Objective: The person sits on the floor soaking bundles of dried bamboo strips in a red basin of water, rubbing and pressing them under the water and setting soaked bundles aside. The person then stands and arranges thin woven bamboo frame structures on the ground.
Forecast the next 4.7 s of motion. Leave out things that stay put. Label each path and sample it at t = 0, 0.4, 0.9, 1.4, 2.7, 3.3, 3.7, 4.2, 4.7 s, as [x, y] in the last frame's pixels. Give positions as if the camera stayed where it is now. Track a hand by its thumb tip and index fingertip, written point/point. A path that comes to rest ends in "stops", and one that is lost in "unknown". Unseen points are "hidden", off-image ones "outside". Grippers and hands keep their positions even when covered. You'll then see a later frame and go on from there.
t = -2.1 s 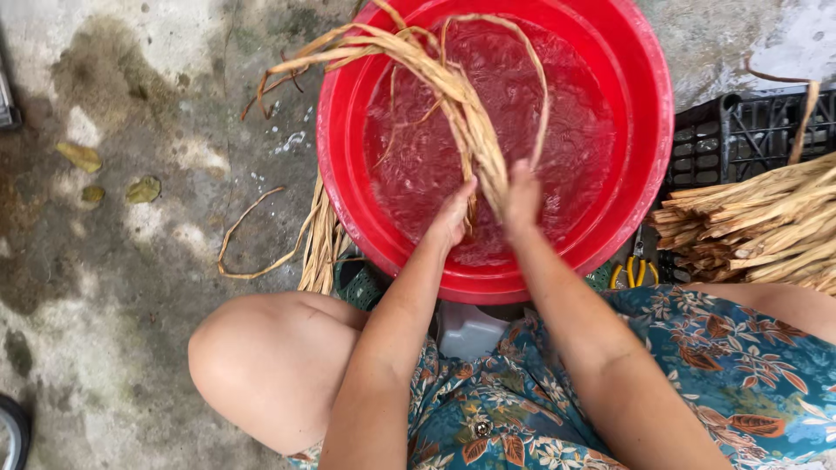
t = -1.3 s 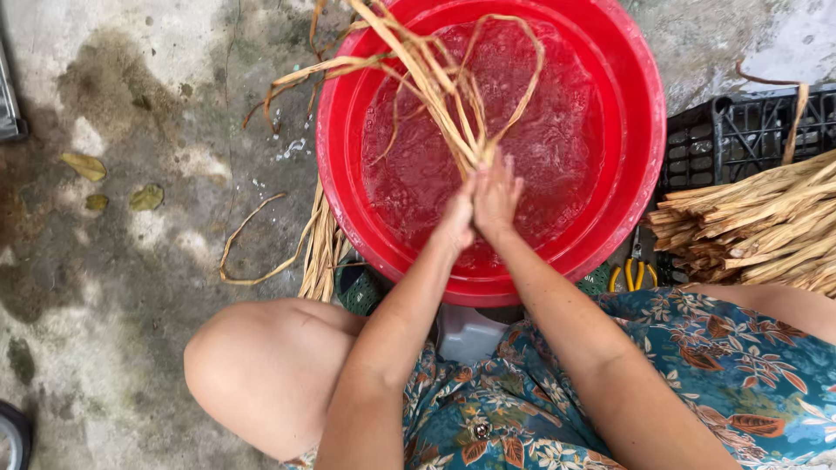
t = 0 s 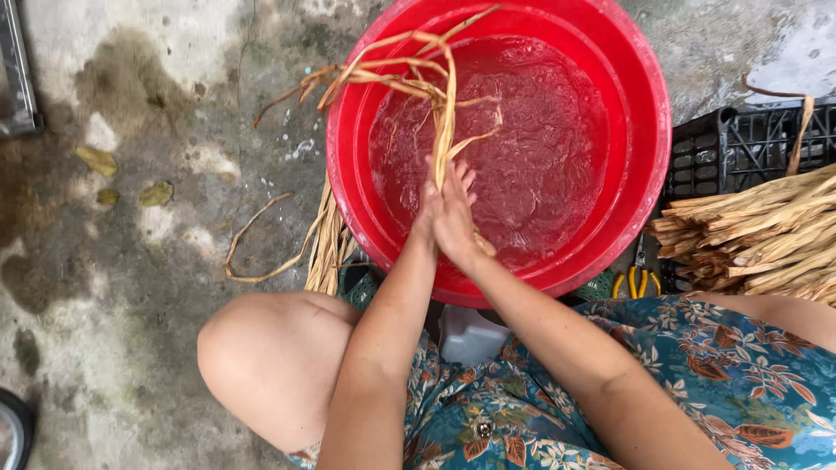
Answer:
bundle of dried tan strips: [444, 133] [452, 144] [469, 157] [502, 180] [467, 189] [424, 210] [448, 241] [502, 242] [551, 163]
left hand: [432, 163]/[456, 151] [439, 165]/[463, 158] [488, 171]/[480, 160] [488, 194]/[487, 202] [446, 162]/[479, 174] [424, 155]/[447, 161] [462, 170]/[479, 173] [514, 249]/[484, 208] [556, 219]/[558, 225]
right hand: [434, 182]/[434, 156] [460, 173]/[460, 153] [509, 153]/[503, 161] [494, 174]/[499, 174] [467, 181]/[453, 182] [443, 192]/[443, 166] [472, 187]/[475, 166] [540, 160]/[537, 169] [568, 47]/[569, 27]

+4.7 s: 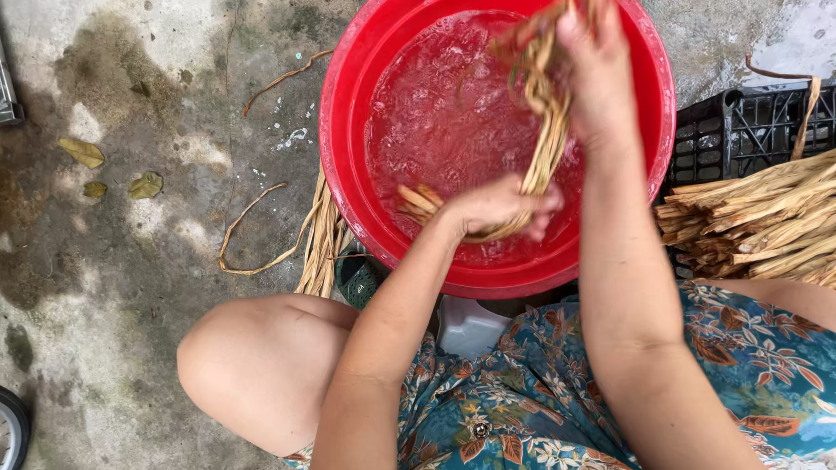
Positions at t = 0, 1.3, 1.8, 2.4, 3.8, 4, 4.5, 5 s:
bundle of dried tan strips: [549, 144] [421, 124] [421, 120] [479, 102] hidden hidden outside hidden
left hand: [554, 202]/[555, 208] [428, 146]/[435, 146] [422, 143]/[430, 140] [469, 166]/[466, 172] [425, 122]/[421, 109] [425, 127]/[426, 115] [407, 142]/[409, 132] [257, 127]/[250, 115]
right hand: [566, 21]/outside [468, 196]/[471, 192] [434, 214]/[433, 209] [504, 177]/[504, 175] outside outside [815, 270]/outside [654, 139]/[676, 92]

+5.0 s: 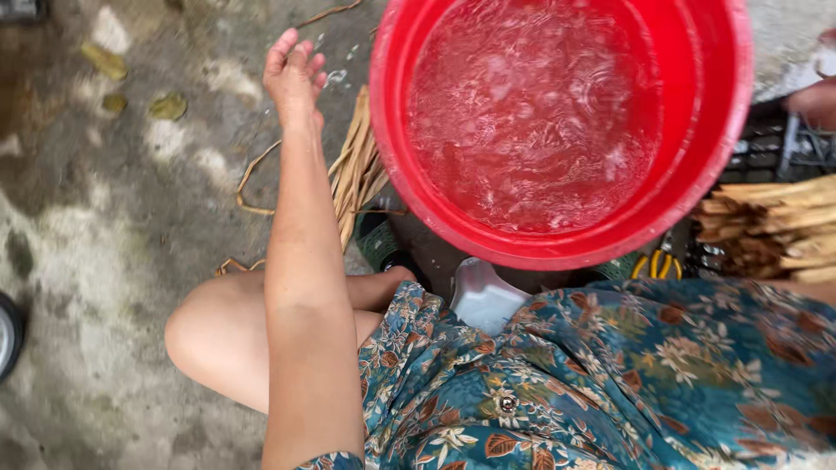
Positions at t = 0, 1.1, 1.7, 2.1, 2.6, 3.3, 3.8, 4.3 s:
bundle of dried tan strips: [350, 163] [299, 135] [249, 122] [356, 140] outside [543, 70] [533, 71] [527, 90]
left hand: [303, 44]/[296, 30] [324, 154]/[314, 146] [270, 139]/[269, 128] [370, 160]/[382, 139] [259, 71]/[233, 24] [509, 142]/[495, 143] [532, 137]/[546, 143] [524, 140]/[536, 150]
right hand: [742, 104]/[773, 57] [669, 141]/[669, 100] [580, 150]/[569, 76] [412, 110]/[359, 82] [628, 8]/outside [545, 151]/[552, 149] [540, 142]/[526, 148] [546, 143]/[525, 156]

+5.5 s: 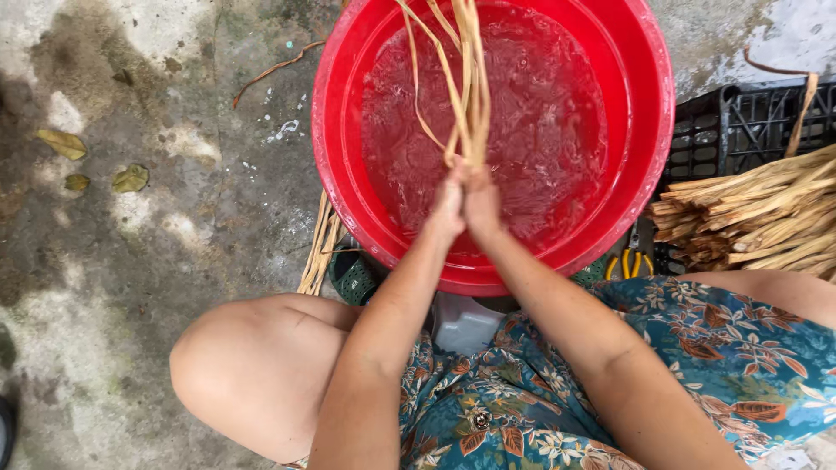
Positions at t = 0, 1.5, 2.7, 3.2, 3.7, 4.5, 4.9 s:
bundle of dried tan strips: [470, 117] [476, 102] [453, 126] [480, 142] [444, 126] [439, 126] [471, 138]
left hand: [456, 155]/[469, 152] [446, 147]/[465, 155] [463, 151]/[478, 155] [522, 225]/[517, 219] [449, 142]/[477, 137] [436, 134]/[462, 123] [492, 163]/[496, 172]
right hand: [467, 172]/[461, 171] [459, 163]/[460, 157] [467, 155]/[473, 148] [480, 165]/[486, 161] [444, 146]/[454, 130] [442, 146]/[455, 122] [500, 121]/[493, 132]

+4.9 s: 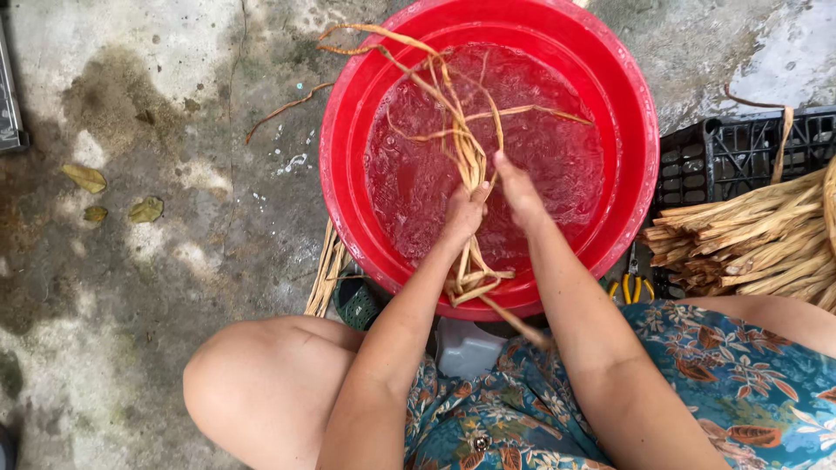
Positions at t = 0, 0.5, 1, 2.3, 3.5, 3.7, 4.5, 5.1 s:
bundle of dried tan strips: [470, 170] [489, 183] [464, 204] [446, 138] [447, 148] [470, 144] [485, 157] [479, 154]
left hand: [491, 193]/[495, 201] [463, 182]/[475, 184] [451, 175]/[483, 178] [400, 75]/[368, 79] [445, 174]/[474, 177] [454, 173]/[479, 178] [480, 231]/[478, 227] [479, 219]/[479, 223]
right hand: [497, 153]/[491, 163] [474, 182]/[473, 183] [467, 181]/[463, 187] [556, 105]/[533, 115] [449, 194]/[458, 174] [472, 187]/[481, 172] [487, 207]/[488, 210] [503, 196]/[501, 199]

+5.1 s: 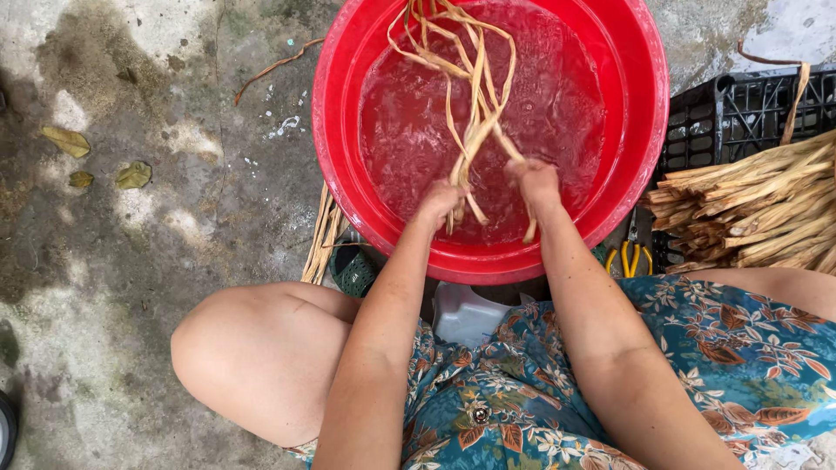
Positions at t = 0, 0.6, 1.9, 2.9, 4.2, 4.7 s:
bundle of dried tan strips: [479, 117] [485, 115] [486, 118] [482, 107] hidden outside
left hand: [478, 187]/[478, 191] [502, 220]/[500, 219] [493, 207]/[490, 212] [486, 181]/[474, 182] [440, 127]/[442, 121] [401, 124]/[401, 109]
right hand: [504, 163]/[502, 166] [479, 186]/[476, 187] [488, 174]/[485, 181] [466, 223]/[461, 223] outside outside

